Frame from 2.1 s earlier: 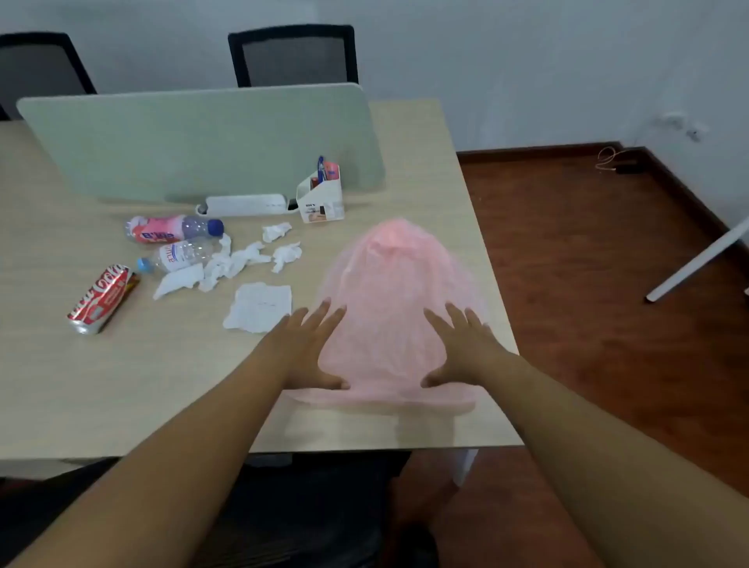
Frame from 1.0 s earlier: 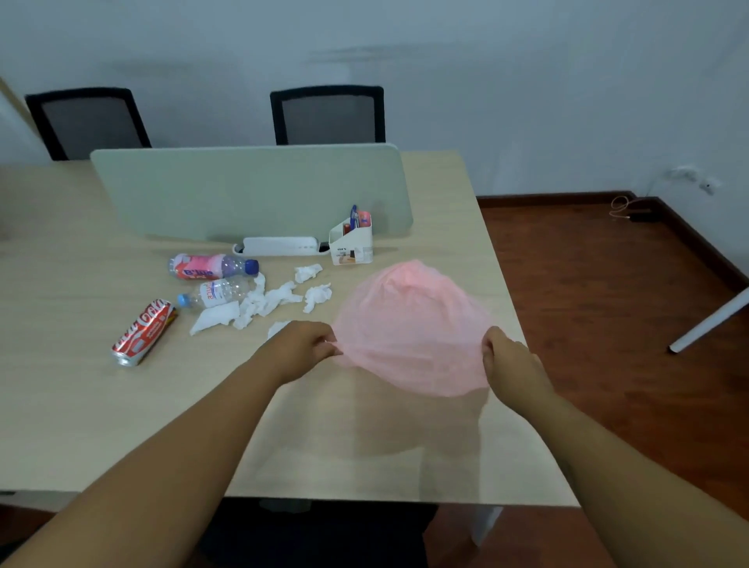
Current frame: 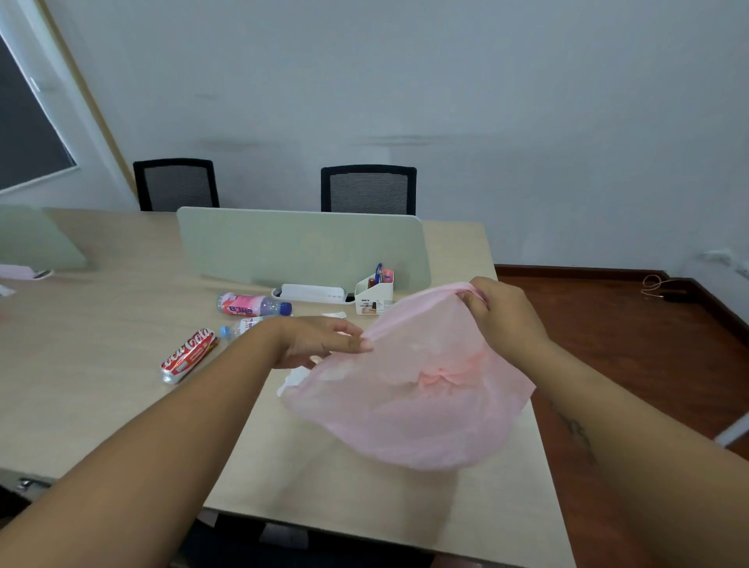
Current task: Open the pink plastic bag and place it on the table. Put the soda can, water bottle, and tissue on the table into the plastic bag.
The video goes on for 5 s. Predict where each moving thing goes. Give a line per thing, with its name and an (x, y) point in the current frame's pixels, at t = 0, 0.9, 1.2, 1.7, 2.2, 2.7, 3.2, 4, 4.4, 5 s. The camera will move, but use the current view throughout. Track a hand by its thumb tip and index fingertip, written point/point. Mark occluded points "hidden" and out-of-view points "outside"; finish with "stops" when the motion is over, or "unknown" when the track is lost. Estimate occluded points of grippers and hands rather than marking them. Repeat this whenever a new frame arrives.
pink plastic bag: (419, 381) (113, 407) outside outside outside outside (62, 332) (58, 310) (68, 311) (93, 318)
red soda can: (188, 355) (188, 355) (188, 355) (188, 355) (188, 355) (188, 355) (188, 355) (103, 340) (115, 332) (115, 332)
small clear water bottle with light blue cap: (243, 327) (243, 327) (243, 327) (243, 327) (243, 327) (243, 327) (243, 327) (243, 327) (243, 327) (266, 330)
left hand: (375, 357)/(370, 346) outside outside outside outside outside outside (20, 315)/(19, 313) (34, 311)/(42, 310) (52, 316)/(61, 316)
right hand: (467, 291)/(484, 311) (225, 295)/(216, 308) (110, 330)/(82, 313) (68, 323)/(73, 337) (32, 289)/(26, 280) (77, 295)/(75, 302) (130, 324)/(153, 321) (52, 324)/(80, 311) (159, 349)/(169, 348) (239, 342)/(243, 324)

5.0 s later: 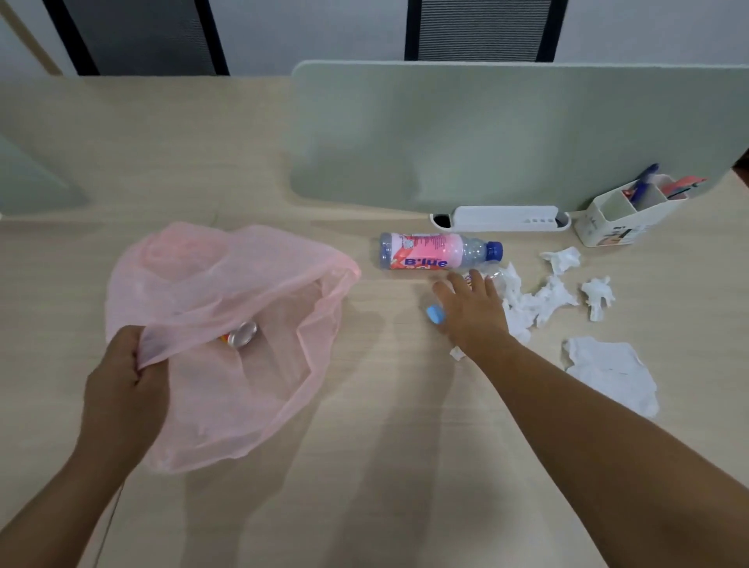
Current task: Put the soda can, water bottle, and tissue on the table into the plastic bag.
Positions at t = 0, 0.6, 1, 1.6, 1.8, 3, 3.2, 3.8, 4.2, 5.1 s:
pink plastic bag: (228, 334) (212, 314) (211, 317) (228, 320) (233, 321) (189, 316) (175, 323) (241, 316) hidden hidden
small clear water bottle with light blue cap: (477, 293) (265, 328) (263, 345) stops
bunch of crumpled white tissues: (532, 305) (532, 305) (532, 305) (519, 309) (521, 304) (200, 341) (215, 361) stops
left hand: (156, 353)/(165, 343) (137, 335)/(141, 329) (132, 341)/(136, 333) (168, 354)/(176, 347) (185, 353)/(193, 351) (89, 335)/(101, 338) (91, 346)/(100, 349) (242, 358)/(244, 344) unknown
right hand: (449, 319)/(442, 287) (262, 373)/(225, 342) (323, 374)/(311, 344) (480, 346)/(484, 324) (499, 333)/(499, 314) (199, 370)/(194, 312) (235, 381)/(237, 320) (515, 372)/(544, 324) unknown

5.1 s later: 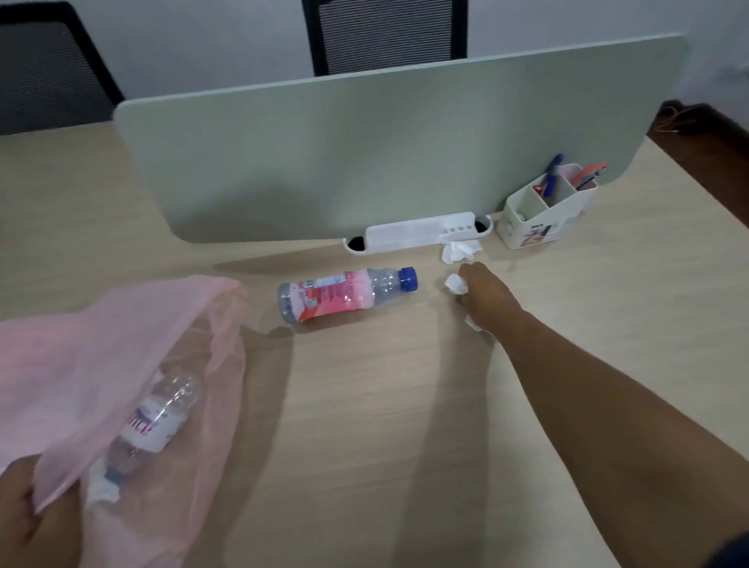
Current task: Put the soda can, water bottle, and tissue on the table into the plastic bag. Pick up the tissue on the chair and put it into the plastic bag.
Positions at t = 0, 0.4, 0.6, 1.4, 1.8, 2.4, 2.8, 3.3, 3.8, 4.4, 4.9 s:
pink plastic bag: hidden (110, 418) (92, 426) outside (1, 454) (13, 434) outside outside outside (216, 522) outside
pink-label bottle with dark blue cap: (344, 294) (344, 294) (344, 294) (344, 294) (332, 293) (184, 384) outside outside outside outside hidden
flat white tissue with crumpled scraps: hidden (459, 267) (440, 284) (44, 419) stops

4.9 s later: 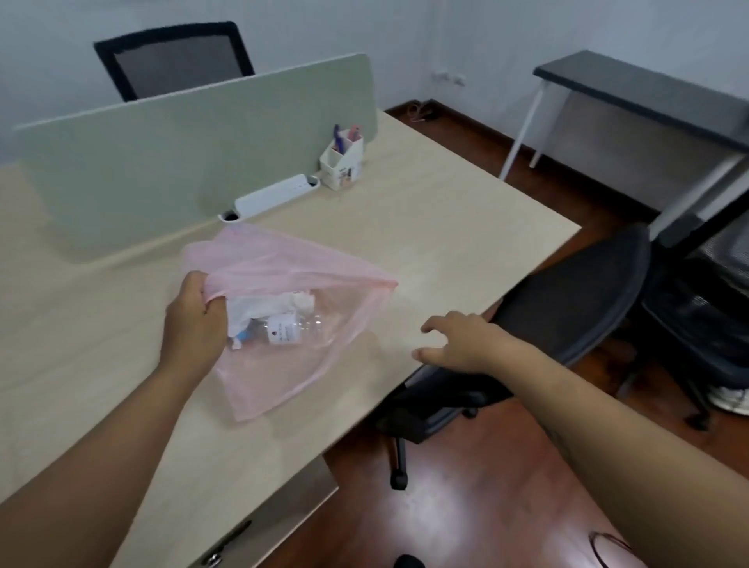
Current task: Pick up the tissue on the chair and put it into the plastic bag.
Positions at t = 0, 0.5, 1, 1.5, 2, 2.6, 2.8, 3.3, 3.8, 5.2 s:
pink plastic bag: (287, 314) (288, 318) (287, 322) (317, 337) (349, 354) (343, 352) (331, 342) (354, 332) (349, 328) (353, 311)
black mesh office chair: (532, 328) (536, 343) (528, 379) (570, 423) (603, 456) (552, 436) stops
large wad of white tissues: hidden (509, 436) (509, 436) (509, 436) (509, 436) (509, 436) (509, 436) (509, 436) (492, 430) (483, 411)
left hand: (212, 295)/(218, 288) (242, 305)/(243, 306) (249, 316)/(250, 313) (293, 339)/(290, 335) (331, 351)/(328, 345) (298, 371)/(305, 367) (296, 371)/(300, 371) (350, 373)/(354, 373) (350, 376)/(345, 372) (363, 360)/(355, 362)
right hand: (413, 353)/(423, 330) (450, 403)/(464, 390) (501, 474)/(552, 477) outside outside (416, 384)/(430, 383) (394, 363)/(396, 368) (460, 368)/(464, 369) (487, 462)/(471, 416) (497, 417)/(487, 395)

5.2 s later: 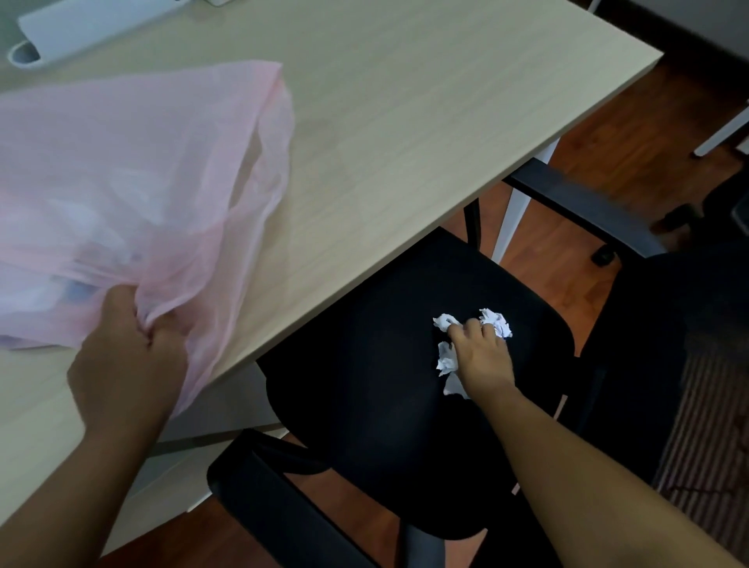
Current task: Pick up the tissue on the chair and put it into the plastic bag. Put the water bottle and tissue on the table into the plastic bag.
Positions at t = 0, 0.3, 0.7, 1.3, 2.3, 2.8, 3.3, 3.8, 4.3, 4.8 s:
pink plastic bag: (146, 211) (150, 212) (63, 219) outside (118, 227) (70, 235) outside outside hidden hidden
large wad of white tissues: (452, 361) (448, 364) (421, 349) (202, 198) outside stops
small crumpled white tissue ball: (496, 323) (496, 323) (496, 323) (496, 323) (487, 324) (438, 315) (99, 249) hidden hidden hidden
left hand: (176, 305)/(164, 309) (176, 305)/(166, 304) (103, 298)/(110, 294) outside (163, 244)/(173, 271) (107, 243)/(92, 283) outside unknown
right hand: (468, 373)/(457, 342) (455, 355)/(443, 327) (429, 322)/(433, 332) (61, 154)/(67, 114) (489, 336)/(485, 303) (437, 315)/(444, 319) (70, 118)/(179, 107) (109, 7)/(108, 44) unknown

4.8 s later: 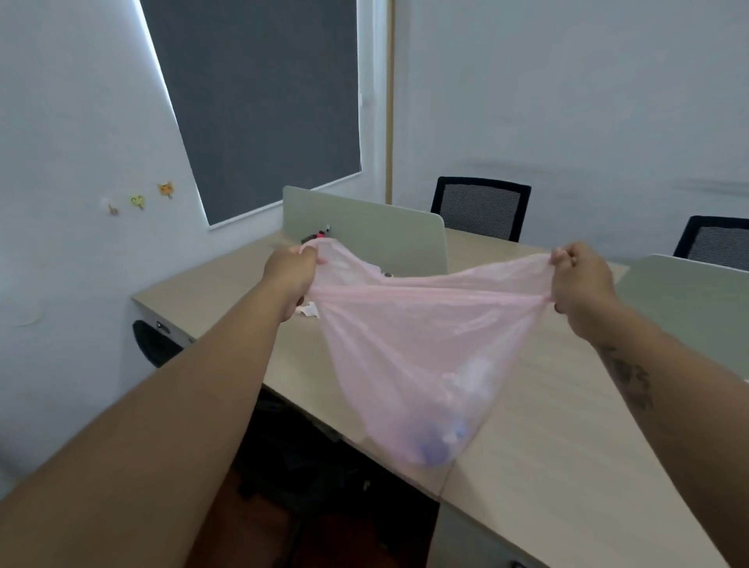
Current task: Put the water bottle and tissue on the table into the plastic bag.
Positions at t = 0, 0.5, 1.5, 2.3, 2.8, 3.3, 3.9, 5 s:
pink plastic bag: (421, 351) (437, 308) (435, 301) (433, 304) (422, 298) (426, 299) (413, 300) (414, 295)
empty Coca-Cola bottle with red cap: hidden (343, 336) (343, 336) (341, 321) (339, 312) (368, 283) (399, 313) (399, 313)
empty Coca-Cola bottle with straw inside: (366, 324) (366, 324) (366, 324) (366, 324) (366, 324) (366, 324) (362, 318) (409, 290)
left hand: (308, 250)/(325, 259) (391, 243)/(391, 258) (383, 253)/(388, 254) (398, 262)/(388, 268) (347, 319)/(327, 311) (368, 298)/(368, 275) (364, 309)/(341, 312) (395, 279)/(398, 279)
right hand: (562, 246)/(553, 264) (514, 336)/(532, 337) (496, 259)/(492, 261) (474, 290)/(474, 296) (446, 287)/(446, 294) (456, 283)/(457, 291) (449, 286)/(449, 294) (452, 272)/(450, 280)

